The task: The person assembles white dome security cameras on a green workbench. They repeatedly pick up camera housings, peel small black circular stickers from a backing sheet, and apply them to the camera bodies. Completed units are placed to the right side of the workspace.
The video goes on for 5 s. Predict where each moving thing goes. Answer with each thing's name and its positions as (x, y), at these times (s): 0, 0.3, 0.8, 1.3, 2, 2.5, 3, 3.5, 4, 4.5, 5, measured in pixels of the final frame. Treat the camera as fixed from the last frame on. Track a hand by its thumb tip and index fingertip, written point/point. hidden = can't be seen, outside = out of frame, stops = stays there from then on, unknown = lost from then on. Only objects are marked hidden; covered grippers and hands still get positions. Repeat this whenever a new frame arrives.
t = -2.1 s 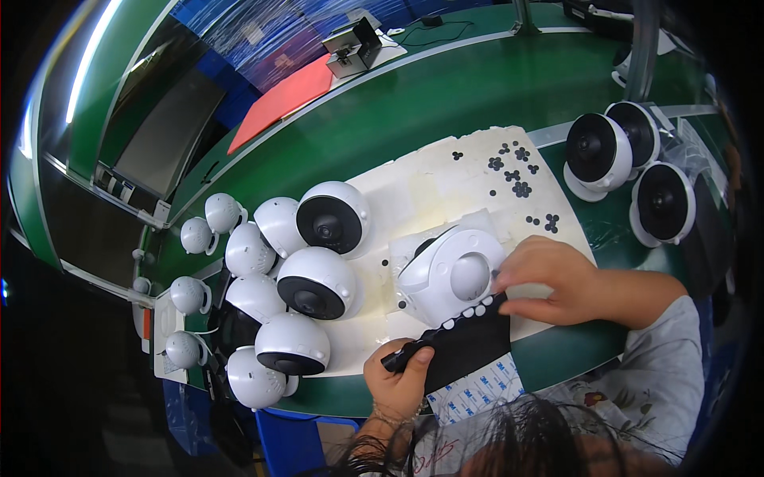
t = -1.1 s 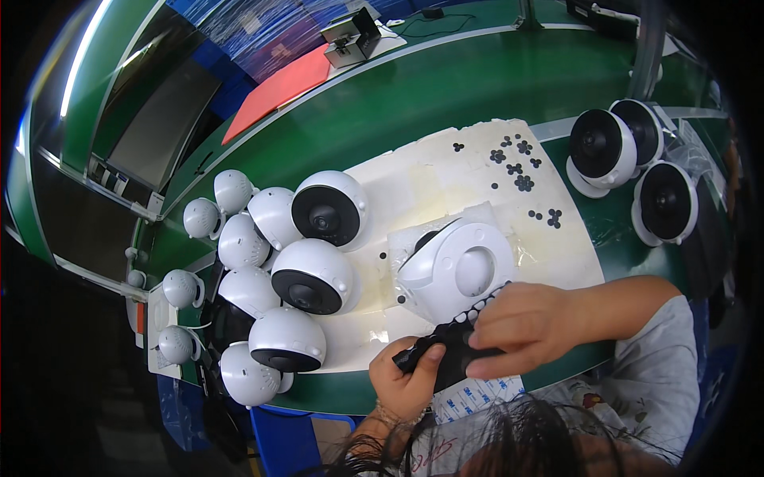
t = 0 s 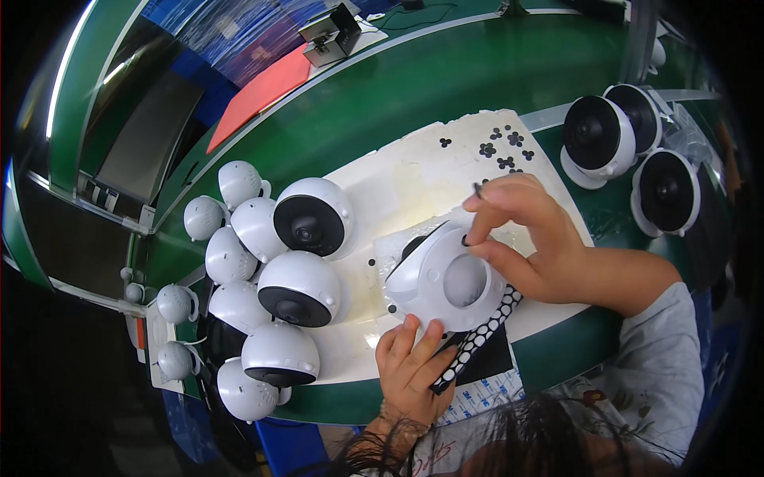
black sticker backing sheet: (480, 342) (479, 350) (476, 352) (476, 353) (475, 357) (482, 343) (479, 344) (477, 348) (470, 344) (474, 355) (461, 355)
white dome camera: (446, 278) (436, 282) (434, 283) (438, 283) (446, 278) (458, 275) (455, 277) (450, 99) (601, 50) stops
white dome camera: (240, 184) (240, 184) (240, 184) (240, 184) (240, 184) (240, 184) (240, 184) (240, 184) (368, 104) (409, 190) (435, 278)
left hand: (445, 365)/(453, 349) (447, 363)/(454, 348) (448, 364)/(453, 343) (448, 362)/(453, 340) (457, 354)/(454, 345) (455, 353)/(450, 345) (452, 354)/(451, 345) (452, 361)/(447, 354) (450, 370)/(444, 345) (443, 373)/(443, 356) (442, 356)/(432, 348)
right hand: (487, 247)/(468, 198) (455, 271)/(427, 219) (479, 301)/(457, 285) (482, 317)/(480, 308) (494, 345)/(488, 335) (509, 283)/(509, 277) (510, 284)/(505, 255) (482, 118)/(478, 111) (386, 159)/(386, 142) (423, 140)/(417, 138) (471, 347)/(458, 328)

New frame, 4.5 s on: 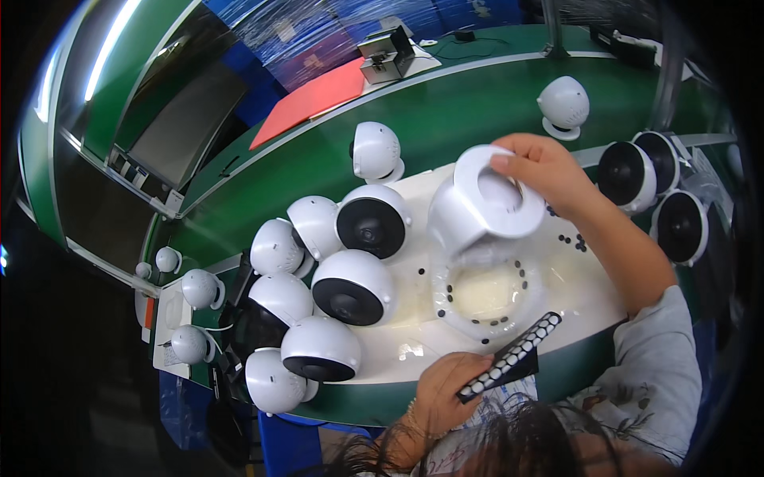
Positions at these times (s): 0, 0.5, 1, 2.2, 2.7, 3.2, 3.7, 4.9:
black sticker backing sheet: (511, 359) (499, 358) (496, 380) (520, 346) (519, 351) (518, 356) (515, 360) (515, 361)
white dome camera: (483, 203) (496, 279) (496, 279) (501, 282) (505, 279) (505, 279) (495, 284) (497, 283)
left hand: (480, 376)/(484, 358) (482, 359)/(475, 351) (483, 367)/(479, 356) (491, 367)/(490, 354) (484, 370)/(484, 359) (488, 370)/(487, 356) (487, 371)/(484, 357) (490, 362)/(486, 355)
right hand: (489, 165)/(480, 163) (518, 344)/(513, 322) (505, 372)/(487, 373) (532, 248)/(525, 187) (528, 252)/(518, 191) (531, 267)/(513, 236) (500, 283)/(483, 234) (526, 330)/(526, 316)

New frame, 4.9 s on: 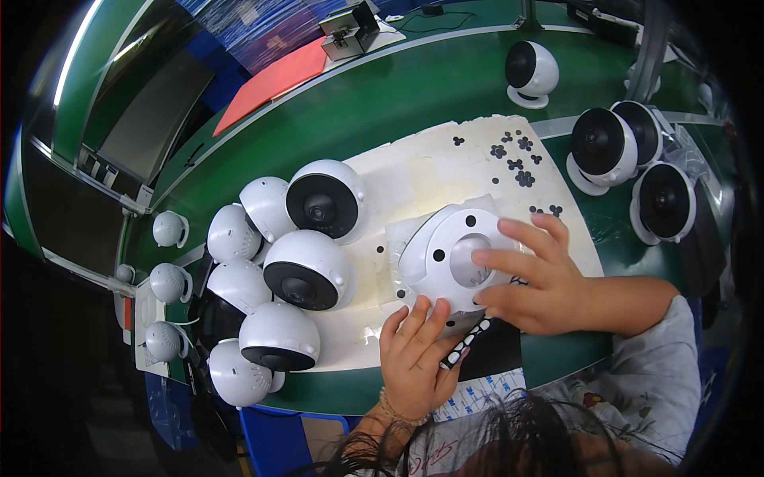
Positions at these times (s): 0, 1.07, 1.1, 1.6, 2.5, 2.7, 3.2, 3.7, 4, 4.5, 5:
white dome camera: (455, 260) (457, 266) (457, 265) (450, 257) (453, 255) (448, 255) (449, 258) (445, 262) (443, 265) (441, 265) (464, 214)
white dome camera: (531, 70) (564, 76) (564, 78) (593, 101) (602, 106) stops
left hand: (458, 345)/(453, 339) (454, 358)/(457, 334) (454, 359)/(456, 334) (457, 347)/(454, 334) (459, 347)/(447, 339) (452, 348)/(439, 345) (455, 342)/(442, 342) (453, 345)/(446, 339) (450, 348)/(446, 337) (450, 344)/(443, 335) (450, 345)/(439, 338)
right hand: (494, 311)/(493, 296) (568, 73)/(577, 54) (570, 76)/(577, 55) (605, 109)/(603, 80) (596, 123)/(594, 90) (505, 340)/(495, 308) (505, 337)/(508, 333) (514, 280)/(515, 271) (510, 271)/(512, 264) (514, 280)/(512, 268) (505, 185)/(496, 183)

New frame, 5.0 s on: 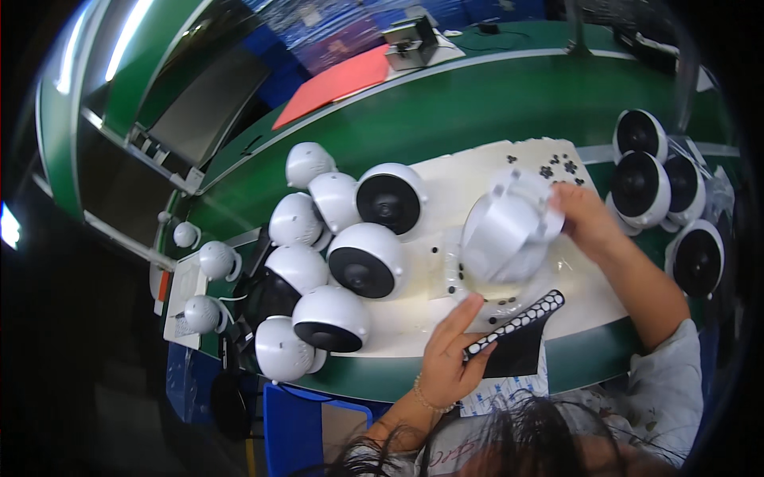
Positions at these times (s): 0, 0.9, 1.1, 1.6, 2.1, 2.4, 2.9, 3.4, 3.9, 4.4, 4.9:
black sticker backing sheet: (514, 334) (487, 344) (482, 346) (477, 362) (519, 366) (493, 327) (507, 327) (503, 331) (497, 330) (493, 337) (509, 326)
white dome camera: (510, 229) (588, 99) stops
white dome camera: (309, 165) (324, 166) (337, 155) (476, 206) (495, 269) (503, 255) stops
left hand: (489, 339)/(481, 332) (450, 381)/(451, 351) (447, 379)/(448, 351) (444, 383)/(449, 365) (483, 374)/(483, 356) (460, 328)/(457, 314) (476, 333)/(465, 318) (473, 337)/(458, 331) (473, 338)/(459, 333) (482, 342)/(473, 332) (484, 341)/(485, 328)
right hand: (549, 201)/(542, 199) (362, 165)/(320, 160) (379, 156)/(339, 146) (527, 234)/(527, 159) (509, 299)/(497, 222) (547, 273)/(529, 215) (537, 313)/(526, 293) (546, 310)/(542, 296) (556, 307)/(555, 286) (526, 337)/(513, 315) (539, 244)/(528, 197)

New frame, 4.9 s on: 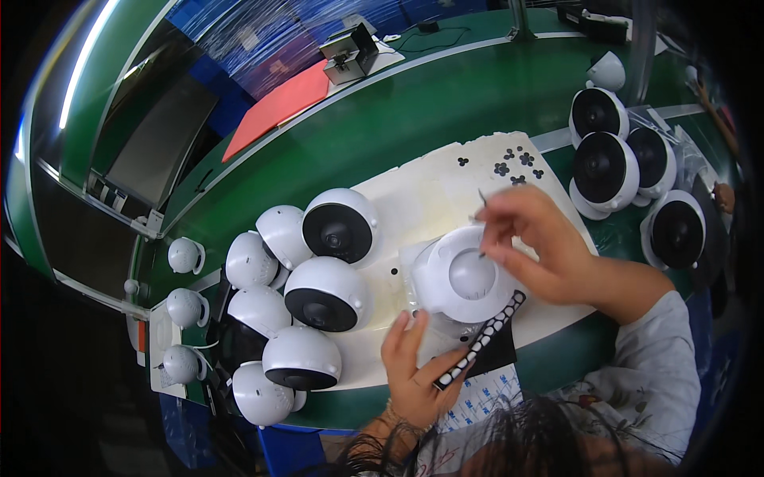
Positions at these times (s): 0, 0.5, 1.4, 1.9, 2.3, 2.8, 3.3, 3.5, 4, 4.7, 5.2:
white dome camera: (463, 275) (468, 277) (461, 280) (456, 278) (460, 278) (459, 280) (470, 276) (468, 277) (469, 276) (474, 275) (487, 99)
left hand: (460, 361)/(458, 349) (457, 375)/(461, 361) (468, 378)/(471, 353) (466, 375)/(467, 349) (461, 361)/(462, 348) (462, 358)/(461, 347) (465, 361)/(456, 351) (462, 357)/(452, 350) (460, 358)/(452, 349) (460, 357)/(453, 349) (477, 366)/(475, 350)
right hand: (502, 260)/(481, 215) (506, 243)/(482, 187) (468, 265)/(452, 198) (487, 276)/(466, 262) (486, 314)/(489, 307) (489, 324)/(485, 311) (504, 349)/(493, 332) (513, 346)/(508, 342) unknown

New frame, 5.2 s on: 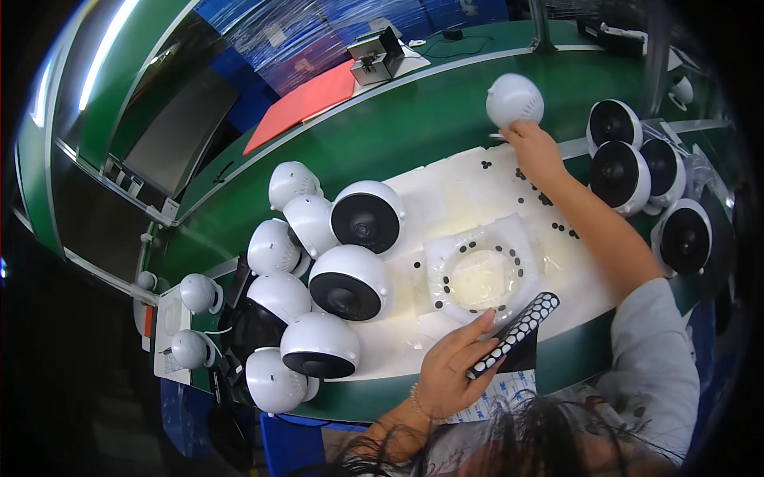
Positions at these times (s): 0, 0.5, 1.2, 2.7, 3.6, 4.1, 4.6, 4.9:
black sticker backing sheet: (514, 337) (525, 346) (526, 351) (495, 339) (489, 338) (492, 335) (483, 333) (504, 332)
white dome camera: (514, 105) (634, 87) stops
white dome camera: (294, 186) (294, 186) (385, 132) (492, 260) (492, 260) (492, 260) (493, 258) (501, 263)
left hand: (495, 357)/(495, 339) (494, 370)/(515, 349) (486, 368)/(514, 345) (463, 347)/(452, 343) (467, 342)/(451, 347) (473, 337)/(461, 337) (477, 333)/(462, 336) (482, 347)/(472, 341)
right hand: (519, 142)/(513, 134) (363, 173)/(333, 160) (420, 147)/(404, 112) (527, 328)/(515, 302) (539, 315)/(534, 298) (528, 352)/(513, 348) (529, 344)/(507, 356) (537, 244)/(532, 174)

